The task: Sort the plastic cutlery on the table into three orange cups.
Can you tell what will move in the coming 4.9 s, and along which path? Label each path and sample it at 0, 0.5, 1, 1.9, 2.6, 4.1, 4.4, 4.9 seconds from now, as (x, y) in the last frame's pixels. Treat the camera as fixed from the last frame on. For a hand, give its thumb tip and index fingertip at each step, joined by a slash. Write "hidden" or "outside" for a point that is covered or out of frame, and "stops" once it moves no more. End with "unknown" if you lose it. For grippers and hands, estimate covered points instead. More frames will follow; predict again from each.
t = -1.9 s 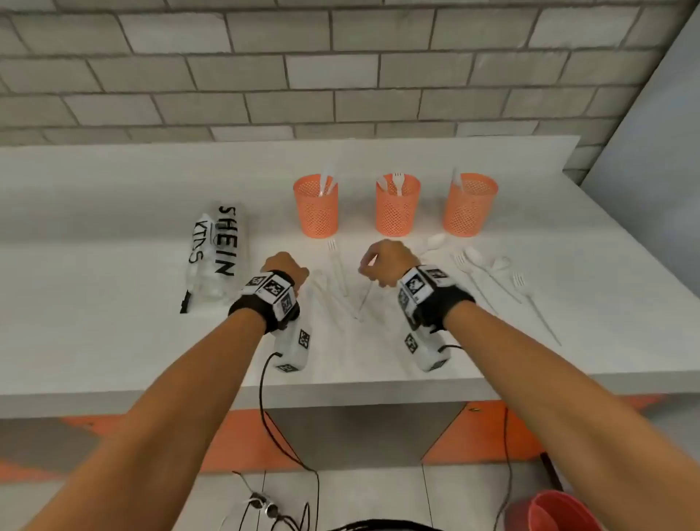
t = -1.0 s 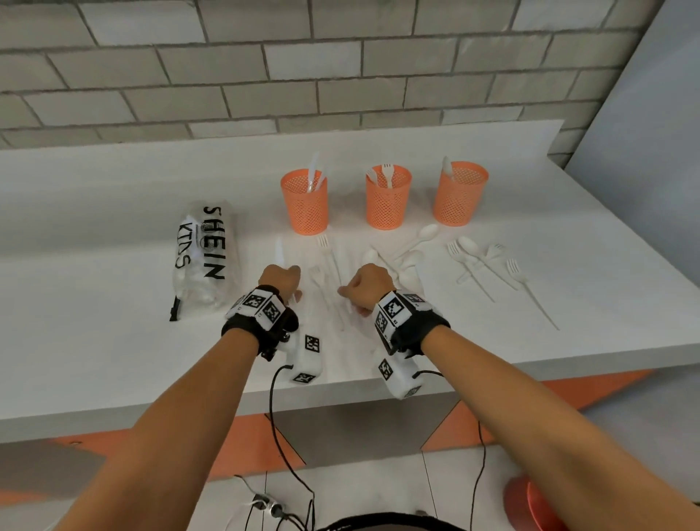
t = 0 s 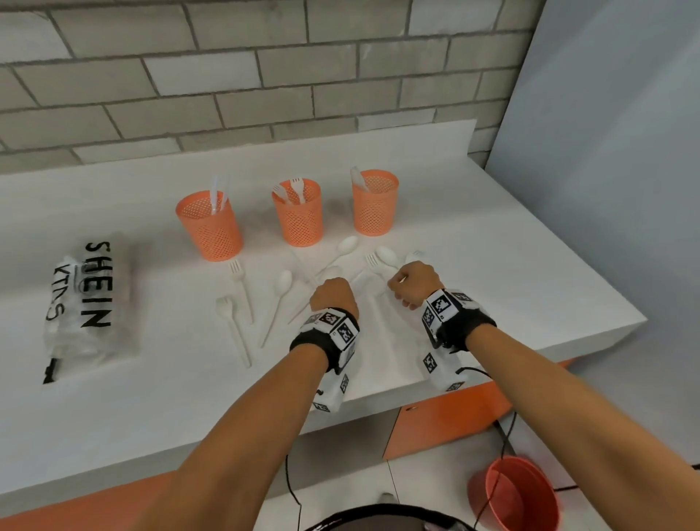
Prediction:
bunch of white plastic knives: (355, 280) (338, 275) (346, 278) (307, 192) (288, 129) (288, 184) stops
bunch of white plastic forks: hidden hidden hidden hidden hidden (232, 271) (299, 241) (384, 260)
left hand: (349, 298)/(339, 289) (336, 296)/(327, 282) (345, 297)/(329, 295) (296, 236)/(303, 232) (204, 275)/(208, 279) (239, 283)/(221, 292) (302, 256)/(295, 263) (398, 266)/(373, 268)
right hand: (393, 283)/(393, 291) (358, 287)/(360, 296) (357, 293)/(356, 301) (299, 183)/(289, 196) (277, 135)/(286, 147) (422, 250)/(434, 256) (431, 282)/(451, 278) (448, 265)/(453, 272)

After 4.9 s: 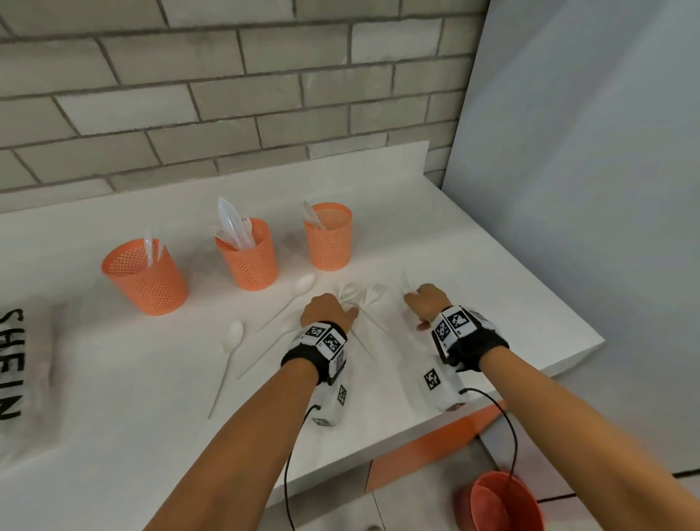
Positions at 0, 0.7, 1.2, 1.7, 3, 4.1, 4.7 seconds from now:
bunch of white plastic knives: (233, 224) (233, 224) (233, 224) (233, 224) (233, 224) (239, 227) (109, 144)
bunch of white plastic forks: (342, 300) (305, 310) (272, 283) (259, 277) (273, 240) (334, 246) (276, 186)
left hand: (356, 306)/(332, 309) (310, 319)/(304, 326) (287, 294)/(280, 306) (294, 290)/(283, 294) (258, 258)/(262, 242) (234, 212)/(238, 207) (76, 106)/(87, 106)
right hand: (409, 300)/(414, 307) (352, 283)/(364, 285) (344, 241)/(335, 261) (265, 259)/(248, 275) (241, 232)/(223, 248) (313, 244)/(317, 254) (253, 183)/(263, 202)

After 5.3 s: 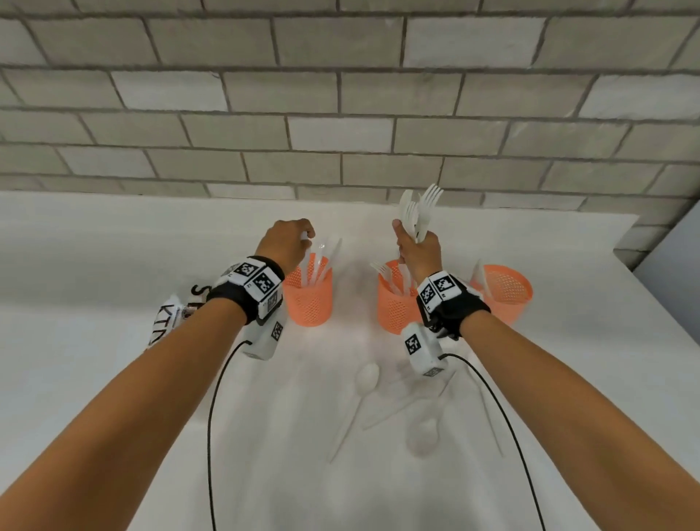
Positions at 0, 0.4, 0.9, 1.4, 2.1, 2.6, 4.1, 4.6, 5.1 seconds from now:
bunch of white plastic forks: (415, 232) (401, 259) (405, 277) stops
bunch of white plastic spoons: (410, 405) (410, 405) (410, 405) (410, 405) (433, 402) (485, 360) (544, 274) hidden hidden
left hand: (304, 237)/(309, 234) (304, 242)/(298, 221) (335, 253)/(336, 249) (370, 404)/(347, 386) (414, 406)/(406, 389) (443, 352)/(429, 339) (467, 407)/(476, 372) unknown
right hand: (395, 221)/(397, 239) (391, 253)/(405, 236) (449, 261)/(441, 261) (479, 402)/(506, 408) (452, 417)/(448, 410) (533, 401)/(537, 395) (505, 256)/(517, 274) unknown

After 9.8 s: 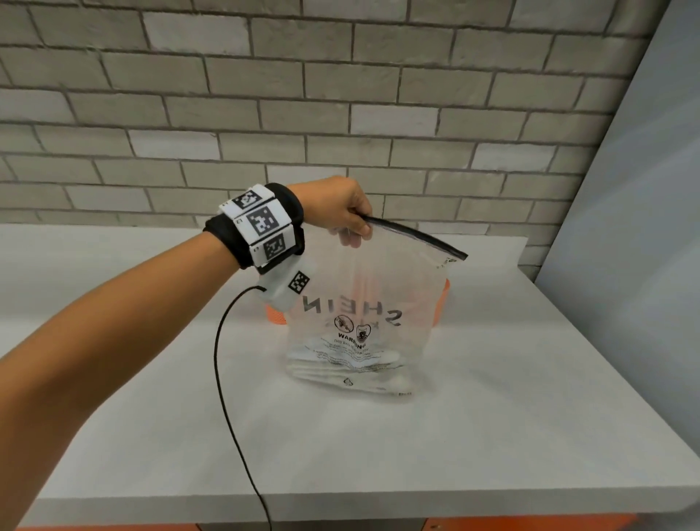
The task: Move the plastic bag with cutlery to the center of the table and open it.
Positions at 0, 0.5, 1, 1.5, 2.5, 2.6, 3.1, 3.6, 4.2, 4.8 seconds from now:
clear SHEIN zip bag with cutlery: hidden hidden (347, 325) (342, 324) (349, 326) (349, 329) (346, 338) (355, 346) (371, 366) (368, 381)

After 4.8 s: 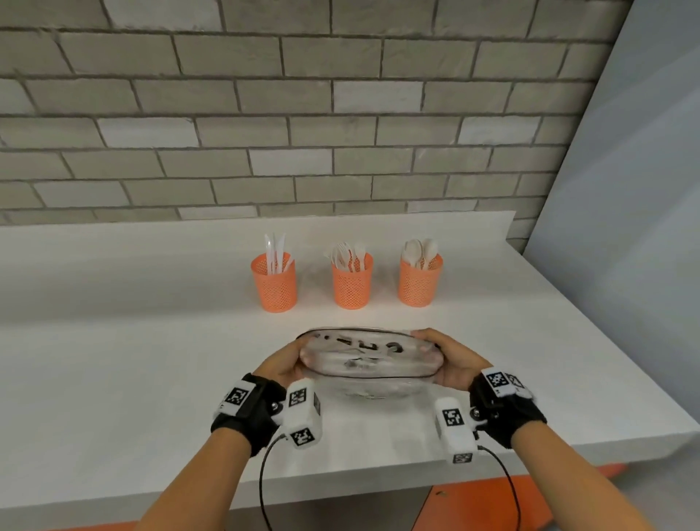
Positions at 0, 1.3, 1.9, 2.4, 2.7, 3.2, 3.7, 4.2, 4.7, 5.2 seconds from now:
clear SHEIN zip bag with cutlery: (370, 361) (362, 361) (359, 346) (347, 354) (353, 350) (351, 363) (359, 329) (357, 350) (352, 346) (354, 336)
left hand: (321, 337)/(331, 342) (329, 351)/(327, 350) (301, 356)/(310, 339) (336, 326)/(332, 323) (380, 323)/(387, 332) (388, 315)/(392, 324) (306, 338)/(314, 333) (322, 374)/(320, 342) (305, 373)/(306, 336) (313, 356)/(311, 326)
right hand: (402, 335)/(400, 344) (417, 351)/(400, 352) (417, 328)/(398, 314) (386, 351)/(385, 351) (325, 398)/(327, 372) (295, 421)/(311, 391) (423, 356)/(417, 346) (404, 350)/(392, 343) (387, 358)/(392, 334) (403, 335)/(391, 309)

